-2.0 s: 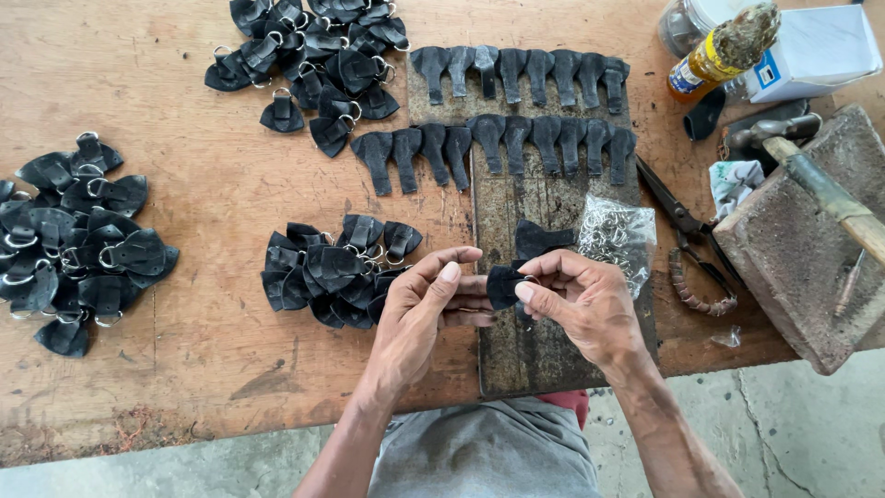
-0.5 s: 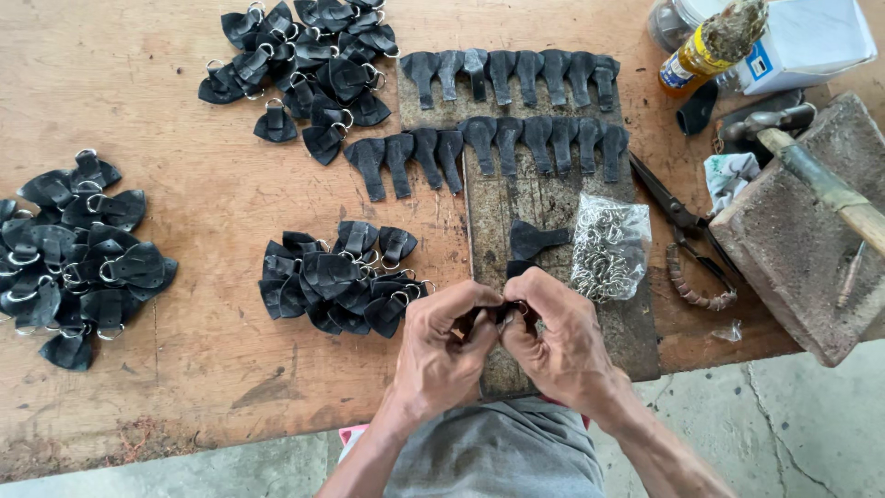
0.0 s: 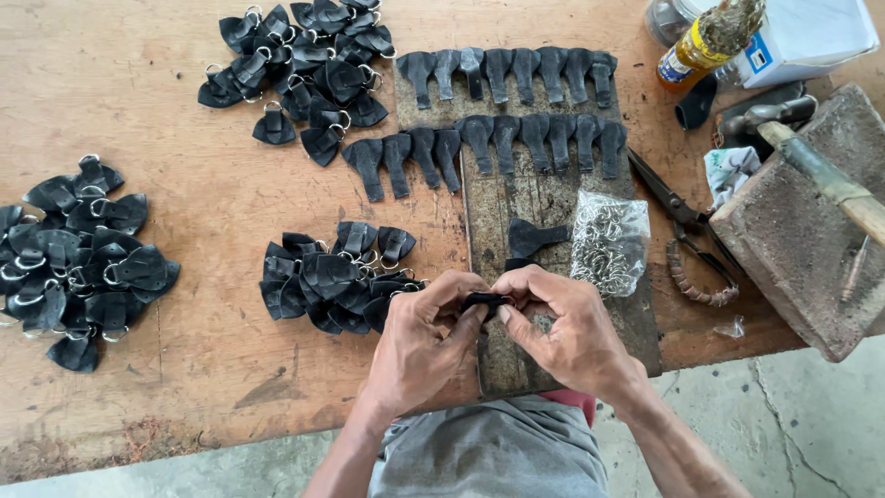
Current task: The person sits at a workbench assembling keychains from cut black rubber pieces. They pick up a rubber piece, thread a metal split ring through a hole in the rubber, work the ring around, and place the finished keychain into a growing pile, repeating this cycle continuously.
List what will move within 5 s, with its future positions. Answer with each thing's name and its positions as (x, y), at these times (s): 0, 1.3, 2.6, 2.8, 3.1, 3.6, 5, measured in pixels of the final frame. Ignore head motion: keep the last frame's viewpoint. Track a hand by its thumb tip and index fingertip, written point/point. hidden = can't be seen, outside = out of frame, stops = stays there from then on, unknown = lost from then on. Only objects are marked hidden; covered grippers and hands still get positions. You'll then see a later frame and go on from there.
black rubber tab with metal ring: (484, 300) hidden (383, 286) stops
black rubber tab: (517, 264) (517, 264) (489, 300) (488, 299) (486, 306) (480, 307) (483, 286)
small metal ring: hidden (549, 305) (506, 302) (510, 302) (507, 310) (501, 310) (506, 293)
left hand: (482, 312)/(486, 292) (459, 284)/(463, 259) (495, 310)/(486, 295) (498, 311)/(491, 294) (496, 312)/(489, 302) (493, 309)/(490, 293) (496, 303)/(490, 294)
right hand: (501, 313)/(498, 296) (554, 314)/(557, 295) (511, 324)/(510, 296) (513, 324)/(511, 292) (505, 332)/(502, 300) (506, 325)/(503, 295) (516, 297)/(513, 286)

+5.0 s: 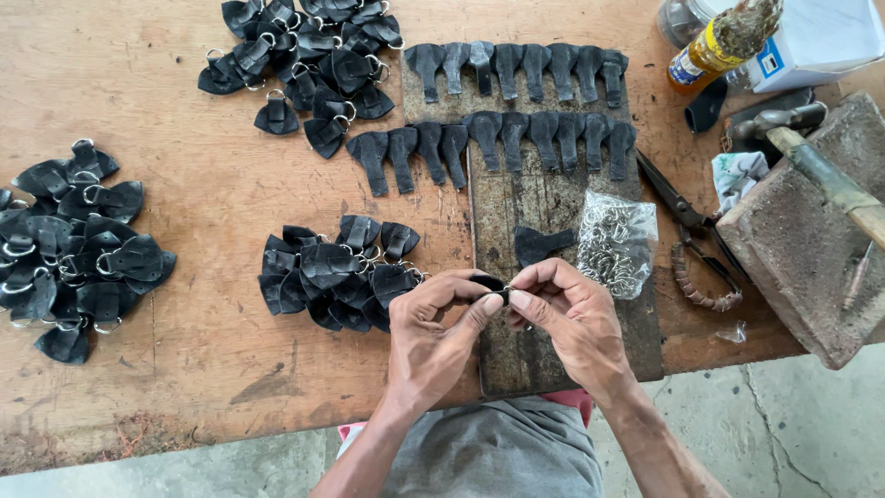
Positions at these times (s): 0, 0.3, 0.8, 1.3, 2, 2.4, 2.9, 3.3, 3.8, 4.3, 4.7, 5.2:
black rubber tab: (489, 286) (490, 285) (496, 289) (496, 287) (496, 284) (495, 285) (505, 285) (503, 293) (487, 297) (480, 305) (487, 307) (493, 316)
small metal ring: (507, 292) (510, 295) (516, 287) hidden hidden hidden (530, 279) (529, 286) (511, 290) (506, 298) (511, 302) hidden
left hand: (498, 302)/(492, 293) (500, 311)/(496, 295) (491, 314)/(490, 272) (489, 313)/(488, 262) (446, 269)/(458, 246) (437, 269)/(459, 250) (461, 292)/(486, 312) (486, 303)/(493, 291) (488, 297)/(485, 290) (482, 309)/(480, 295) (484, 320)/(491, 292) (488, 321)/(496, 310)
right hand: (517, 297)/(515, 286) (515, 317)/(508, 276) (522, 296)/(511, 280) (519, 288)/(510, 275) (514, 283)/(510, 274) (513, 286)/(510, 277) (524, 288)/(527, 278) (522, 297)/(524, 285) (514, 305)/(504, 296) (514, 295)/(512, 306) (501, 319)/(497, 304) (511, 317)/(506, 315)

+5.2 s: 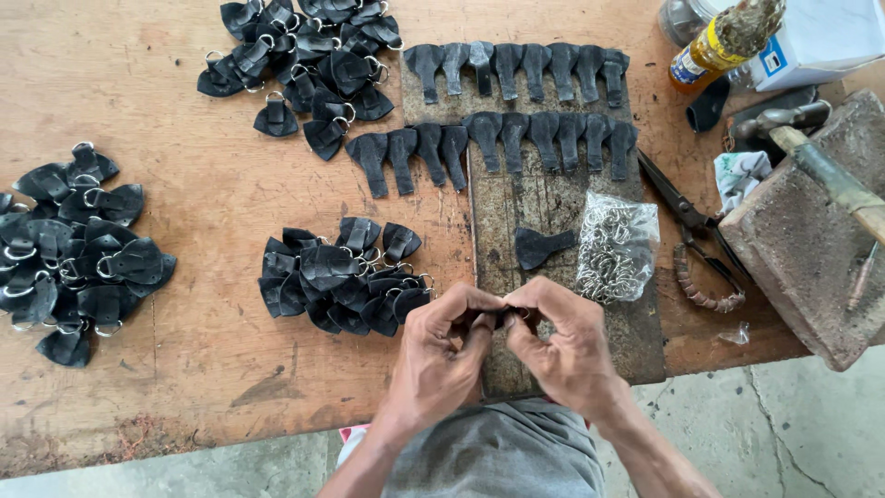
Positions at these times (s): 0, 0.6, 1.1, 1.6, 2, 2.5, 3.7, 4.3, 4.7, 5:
black rubber tab: (494, 318) (485, 336) (441, 314) (395, 292) stops
black rubber tab: (539, 246) (539, 246) (539, 246) (537, 257) (509, 287) (500, 290) (478, 308) (481, 308) (477, 310) (485, 317)
small metal ring: hidden (536, 292) (532, 297) (573, 301) (557, 286) (546, 288) (521, 294) (523, 301) (514, 304) (521, 316)
left hand: (489, 323)/(497, 312) (475, 353)/(479, 335) (397, 284)/(389, 255) (520, 278)/(516, 244) (489, 287)/(489, 263) (487, 305)/(477, 273) (498, 303)/(478, 299) (502, 309)/(486, 298) (501, 308)/(485, 300) (506, 326)/(516, 294)
right hand: (512, 319)/(507, 317) (494, 355)/(494, 329) (528, 311)/(531, 290) (573, 304)/(576, 292) (567, 293)/(565, 275) (545, 306)/(547, 273) (520, 315)/(523, 284) (528, 326)/(524, 290) (522, 323)/(517, 294) (529, 313)/(524, 306)

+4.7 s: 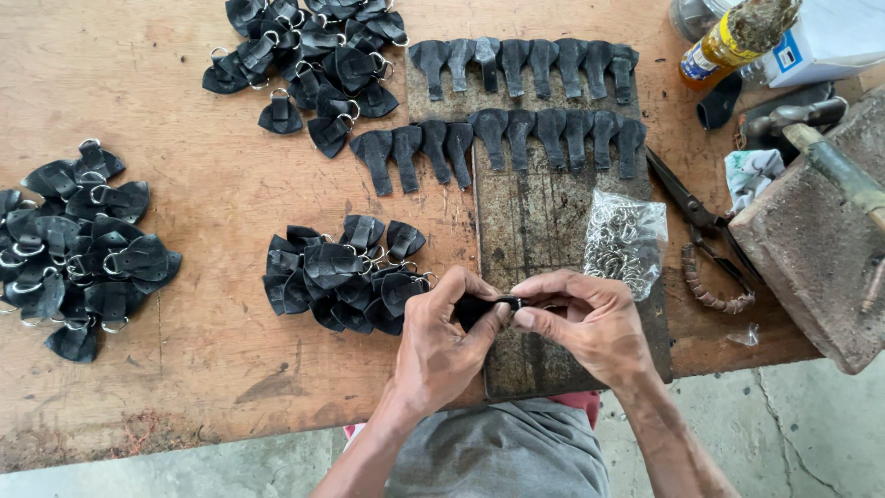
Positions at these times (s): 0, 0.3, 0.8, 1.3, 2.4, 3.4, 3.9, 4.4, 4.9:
black rubber tab: (481, 308) (490, 316) (499, 331) (497, 326) (489, 330) (476, 306) (487, 292) (492, 291) (501, 294)
small metal ring: (519, 303) (526, 315) (527, 324) (513, 323) (502, 324) (502, 306) (508, 300) (513, 299) hidden
left hand: (506, 307)/(489, 299) (511, 325)/(521, 293) (519, 348)/(526, 311) (508, 345)/(512, 308) (496, 345)/(496, 316) (494, 317)/(470, 297) (499, 310)/(491, 295) (500, 317)/(498, 300) (452, 278)/(467, 254)
right hand: (526, 322)/(522, 292) (534, 311)/(529, 305) (540, 312)/(531, 322) (544, 309)/(540, 317) (529, 318)/(526, 323) (514, 326)/(511, 303) (514, 309)/(514, 299) (516, 312)/(510, 288) (522, 302)/(515, 287)

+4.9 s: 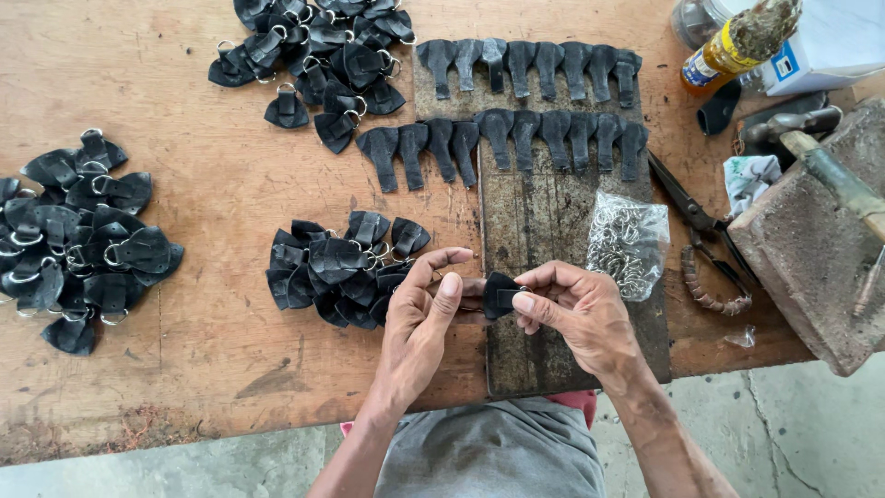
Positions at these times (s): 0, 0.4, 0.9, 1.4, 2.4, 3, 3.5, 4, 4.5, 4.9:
black rubber tab: (501, 295) (502, 296) (501, 296) (499, 299) (492, 307) (502, 319) (477, 304) (491, 333) (492, 315) (496, 331)
small metal ring: hidden hidden hidden (524, 294) hidden hidden (502, 299) (517, 335) (516, 317) (499, 310)
left hand: (453, 277)/(468, 254) (453, 277)/(470, 257) (464, 280)/(481, 269) (474, 284)/(488, 287) (494, 306)/(495, 300) (496, 331)/(496, 321) (491, 313)/(489, 295) (491, 345)/(491, 330) (495, 322)/(496, 309) (494, 337)/(495, 323)
right hand: (522, 302)/(515, 287) (523, 300)/(515, 286) (522, 299)/(515, 286) (519, 305)/(515, 288) (510, 314)/(507, 298) (520, 321)/(512, 311) (504, 314)/(503, 298) (523, 353)/(527, 349) (513, 334)/(504, 312) (511, 332)/(515, 328)

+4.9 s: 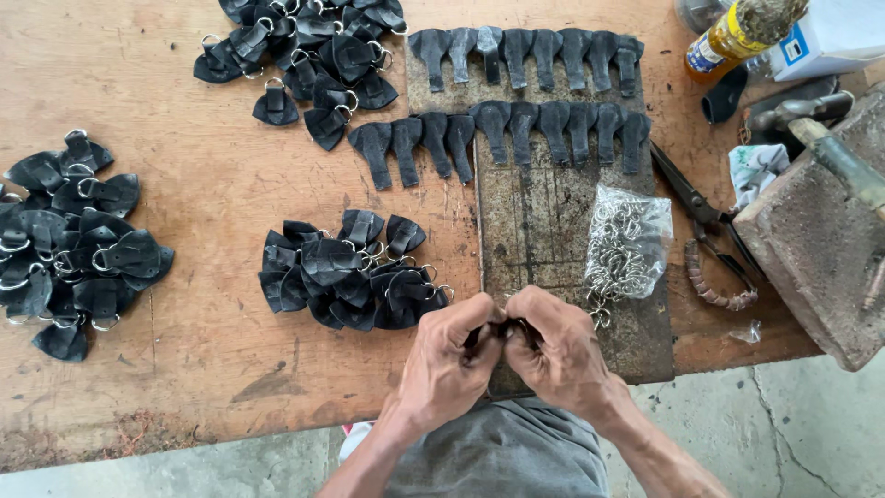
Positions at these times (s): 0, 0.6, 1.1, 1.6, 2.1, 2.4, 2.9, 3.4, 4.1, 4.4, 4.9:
black rubber tab: (495, 329) hidden hidden (417, 281) (417, 281) (417, 281) (417, 281) (417, 281) (417, 281) (417, 281) hidden
small metal ring: (498, 308) (471, 297) (439, 282) (439, 282) (439, 282) (439, 282) (439, 282) (439, 282) hidden hidden hidden
bunch of black rubber tabs: (412, 145) (412, 145) (412, 145) (422, 155) (435, 161) (449, 163) (452, 165) (451, 176) (497, 264) (504, 307) (507, 248)
bunch of black rubber tabs: (560, 131) (560, 131) (560, 131) (560, 131) (554, 133) (549, 136) (521, 131) (516, 160) (528, 205) (516, 212) (530, 206)
left hand: (493, 334)/(495, 320) (461, 300)/(464, 285) (429, 259)/(409, 222) (366, 185)/(393, 112) (433, 182)/(434, 121) (440, 185)/(442, 139) (442, 175)/(441, 156) (469, 174)/(463, 166) (497, 258)/(475, 239) (513, 308)/(488, 282) (529, 261)/(497, 232)
right hand: (511, 328)/(515, 324) (507, 337)/(501, 301) (520, 333)/(511, 306) (647, 174)/(649, 133) (625, 165)/(637, 123) (603, 172)/(606, 126) (539, 140)/(543, 122) (523, 164)/(496, 142) (531, 190)/(509, 161) (510, 246)/(500, 203) (564, 223)/(557, 206)

